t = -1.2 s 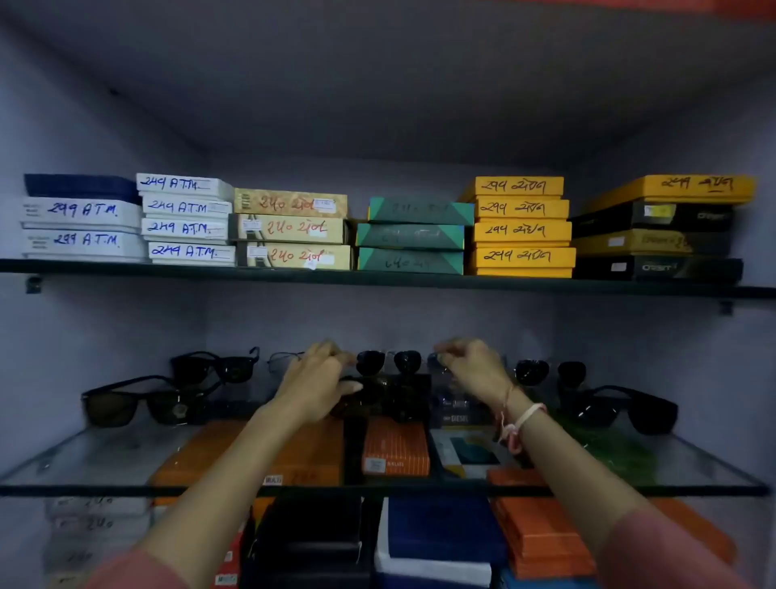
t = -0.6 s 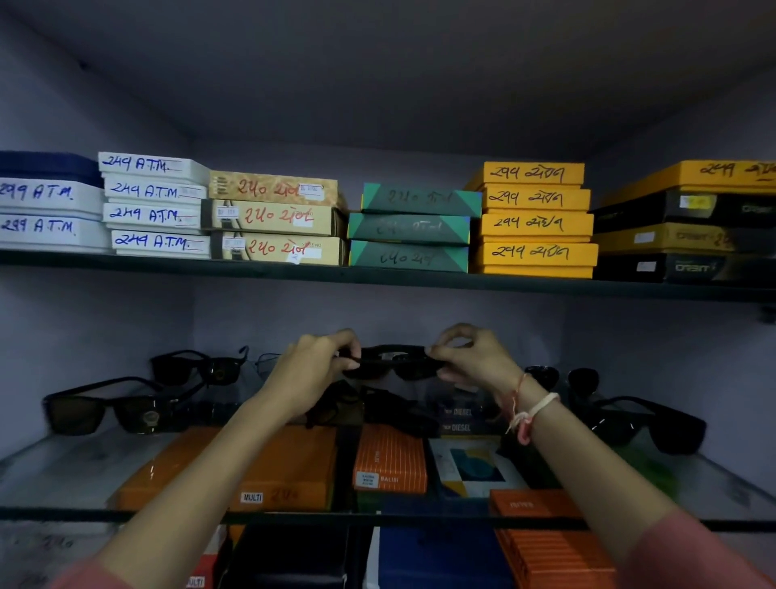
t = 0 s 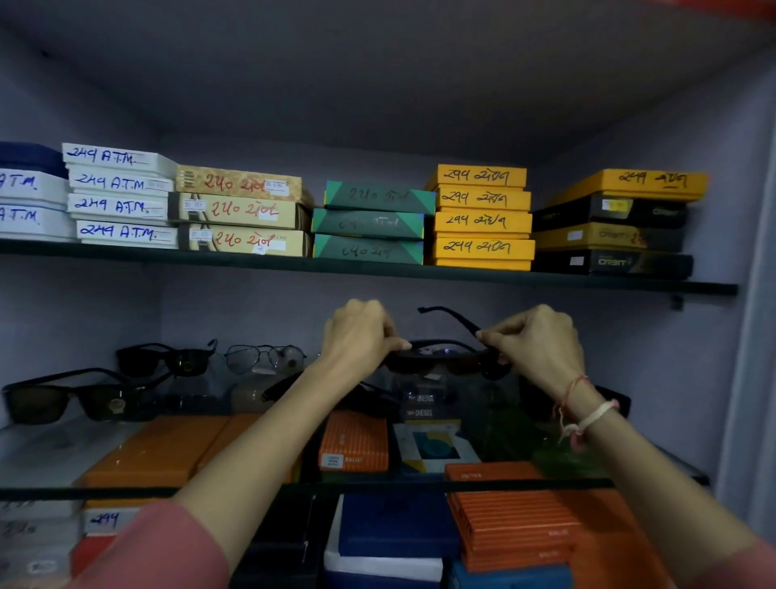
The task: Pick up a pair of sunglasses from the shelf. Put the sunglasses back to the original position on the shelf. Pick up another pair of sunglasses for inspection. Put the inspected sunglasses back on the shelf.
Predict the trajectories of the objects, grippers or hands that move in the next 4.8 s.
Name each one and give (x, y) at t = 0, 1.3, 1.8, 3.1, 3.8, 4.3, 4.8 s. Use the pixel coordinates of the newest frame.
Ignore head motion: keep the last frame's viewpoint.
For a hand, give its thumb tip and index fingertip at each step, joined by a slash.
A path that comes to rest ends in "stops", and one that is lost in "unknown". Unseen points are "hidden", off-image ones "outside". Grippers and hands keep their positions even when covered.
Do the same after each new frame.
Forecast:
black sunglasses: (444, 359) (377, 396) (347, 390) (368, 397) stops
brown-tinted sunglasses: (291, 391) (291, 391) (291, 391) (291, 391) (245, 385) (238, 373) (216, 361)
left hand: (414, 341)/(396, 338) (332, 362)/(318, 351) (274, 380)/(255, 359) (312, 356)/(295, 366) (265, 392)/(246, 374) (235, 389)/(219, 378) (215, 359)/(203, 359)
right hand: (478, 330)/(485, 338) (429, 351)/(444, 357) (355, 392)/(361, 379) (392, 370)/(415, 368) (364, 344)/(376, 349) (258, 353)/(270, 356) (266, 353)/(270, 349)

